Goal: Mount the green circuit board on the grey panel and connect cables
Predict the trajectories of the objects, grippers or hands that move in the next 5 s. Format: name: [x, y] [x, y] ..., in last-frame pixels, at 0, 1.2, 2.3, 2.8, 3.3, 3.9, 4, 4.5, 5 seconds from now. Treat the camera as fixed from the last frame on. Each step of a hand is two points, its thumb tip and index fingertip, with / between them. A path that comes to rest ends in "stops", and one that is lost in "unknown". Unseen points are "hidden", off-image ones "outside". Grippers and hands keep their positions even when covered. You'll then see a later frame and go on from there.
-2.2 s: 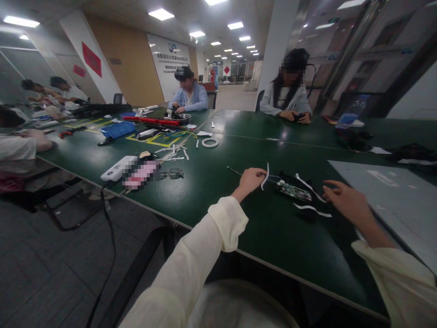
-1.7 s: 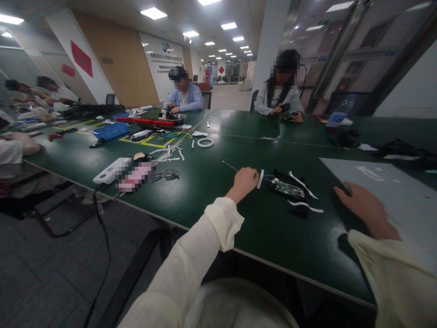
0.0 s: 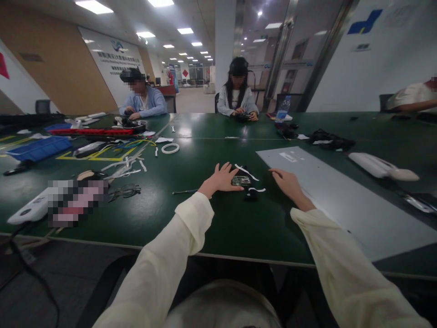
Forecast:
green circuit board in black frame: [242, 181] [234, 172] [202, 178] [201, 183] [200, 185] [201, 183] [201, 183] [201, 179] [202, 172]
grey panel: [338, 194] [338, 194] [338, 194] [338, 194] [338, 194] [338, 194] [338, 194] [324, 192] [323, 195]
white tape strip: [256, 190] [256, 190] [257, 192] [244, 193] [171, 174] [181, 186] [180, 186] [183, 179] [184, 171]
white tape strip: [247, 172] [242, 161] [209, 169] [205, 175] [203, 175] [200, 174] [201, 174] [203, 168] [204, 157]
left hand: [243, 189]/[239, 170] [232, 180]/[229, 161] [202, 188]/[203, 168] [204, 192]/[205, 171] [209, 190]/[209, 176] [210, 191]/[209, 172] [209, 192]/[207, 171] stops
right hand: [274, 173]/[269, 171] [269, 173]/[263, 172] [260, 176]/[259, 180] [259, 190]/[261, 192] [193, 170]/[197, 176] [215, 168]/[222, 173] [236, 161]/[240, 163] [260, 170]/[260, 163] [258, 169]/[258, 164]

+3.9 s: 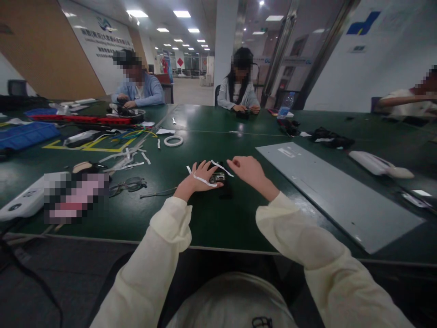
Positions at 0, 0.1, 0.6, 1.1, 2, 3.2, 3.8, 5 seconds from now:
green circuit board in black frame: [218, 178] [218, 178] [216, 177] [217, 174] [208, 155] [201, 161] [198, 155] [216, 167]
grey panel: [329, 189] [329, 189] [330, 188] [330, 191] [305, 184] [278, 183] [279, 183] [267, 178]
white tape strip: [189, 169] [189, 169] [189, 169] [189, 169] [189, 169] [189, 169] [201, 193] [314, 164]
white tape strip: [203, 180] [203, 180] [205, 171] [206, 160] [199, 151] [188, 171] [186, 172] [208, 154]
white tape strip: [223, 169] [223, 169] [222, 167] [224, 163] [213, 140] [205, 143] [201, 139] [220, 154]
left hand: [221, 186]/[218, 167] [221, 187]/[217, 165] [218, 185]/[215, 165] [221, 185]/[217, 163] [212, 164]/[206, 143] [204, 166]/[198, 148] [204, 163]/[190, 143] [219, 179]/[211, 152]
right hand: [228, 162]/[234, 168] [248, 156]/[251, 158] [269, 165]/[268, 159] [267, 165]/[266, 159] [248, 170]/[243, 167] [197, 185]/[195, 177] [210, 201]/[212, 208] [304, 176]/[306, 171]

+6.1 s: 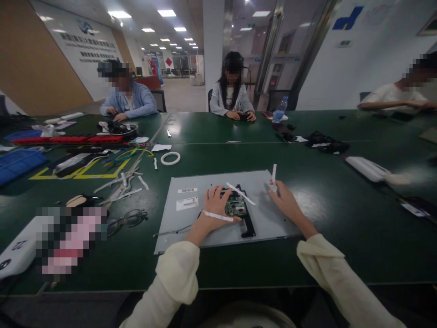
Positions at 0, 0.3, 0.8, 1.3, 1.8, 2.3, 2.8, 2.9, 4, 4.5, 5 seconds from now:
green circuit board in black frame: [235, 208] [238, 205] [240, 202] [242, 190] [242, 190] [243, 186] [243, 189] stops
grey panel: [225, 208] [224, 208] [223, 207] [224, 206] [232, 197] stops
white tape strip: [274, 175] [273, 176] [271, 178] [268, 178] [273, 172] [258, 171] stops
white tape strip: [218, 217] [224, 215] [219, 215] [217, 220] [221, 207] [221, 207] [219, 207] [218, 207] [234, 192] stops
white tape strip: [240, 193] [241, 192] [243, 189] [250, 180] [250, 180] [251, 176] [252, 180] [252, 181] [254, 182] [253, 184] [249, 185]
left hand: [240, 221]/[232, 190] [243, 217]/[235, 188] [237, 215]/[230, 188] [234, 216]/[219, 191] [237, 206]/[224, 182] [235, 202]/[224, 180] [232, 202]/[225, 184] [230, 202]/[224, 184] [242, 184]/[244, 178] [241, 185]/[242, 178] [240, 185]/[240, 175]
right hand: [269, 191]/[270, 183] [268, 192]/[269, 185] [267, 194]/[268, 184] [266, 194]/[266, 184] [270, 189]/[270, 180] [254, 189]/[252, 177] [252, 194]/[250, 179] [252, 194]/[250, 179] [257, 187]/[254, 181] stops

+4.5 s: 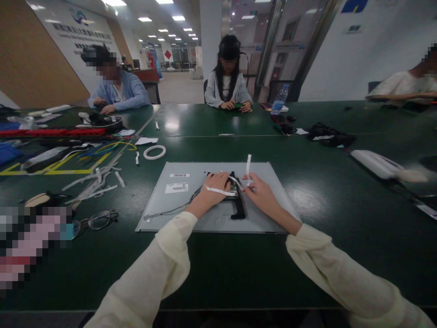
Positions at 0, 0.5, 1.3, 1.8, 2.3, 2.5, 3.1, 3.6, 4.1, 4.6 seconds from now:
white tape strip: [248, 168] [248, 168] [237, 208] [237, 204] [237, 202] [238, 204] [235, 203] [224, 200] [224, 197] [234, 201]
white tape strip: [221, 191] [219, 192] [205, 206] [208, 210] [211, 212] [210, 212] [206, 208] [189, 195] [190, 197] [204, 210]
left hand: [229, 183]/[230, 175] [228, 183]/[229, 172] [237, 206]/[231, 211] [234, 204]/[231, 211] [233, 203]/[235, 204] [234, 203]/[229, 213] [230, 199]/[226, 206] [216, 189]/[211, 194] [214, 187]/[209, 194] [221, 198]/[216, 200]
right hand: [246, 188]/[244, 179] [247, 189]/[244, 180] [239, 214]/[236, 220] [242, 204]/[243, 210] [244, 200]/[243, 207] [243, 200]/[245, 206] [242, 199]/[248, 207] [236, 205]/[230, 190] [239, 203]/[232, 198] [246, 197]/[242, 192]

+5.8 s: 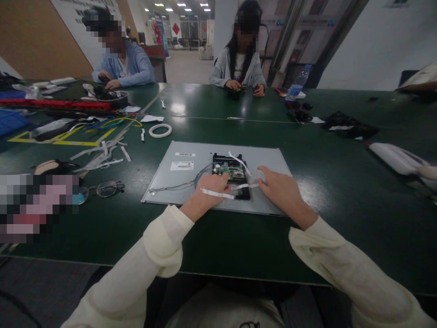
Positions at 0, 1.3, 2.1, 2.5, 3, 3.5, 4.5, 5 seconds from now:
white tape strip: [218, 194] [221, 189] [231, 194] [221, 180] [206, 172] [205, 172] stops
left hand: [230, 186]/[226, 180] [221, 174]/[217, 175] [230, 181]/[215, 189] [228, 180]/[219, 185] [204, 161]/[202, 167] [204, 162]/[201, 164] [201, 163]/[202, 162] [197, 161]/[197, 155]
right hand: [260, 179]/[259, 169] [243, 198]/[237, 197] [242, 202]/[231, 192] [241, 200]/[229, 193] [214, 187]/[205, 182] [209, 189]/[201, 185] [205, 193]/[200, 186] [204, 198]/[200, 196]

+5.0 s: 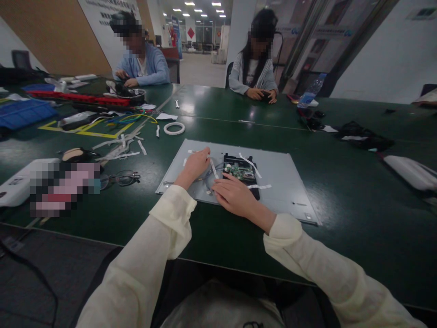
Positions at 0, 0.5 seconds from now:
right hand: [216, 194]/[211, 192] [214, 207]/[202, 195]

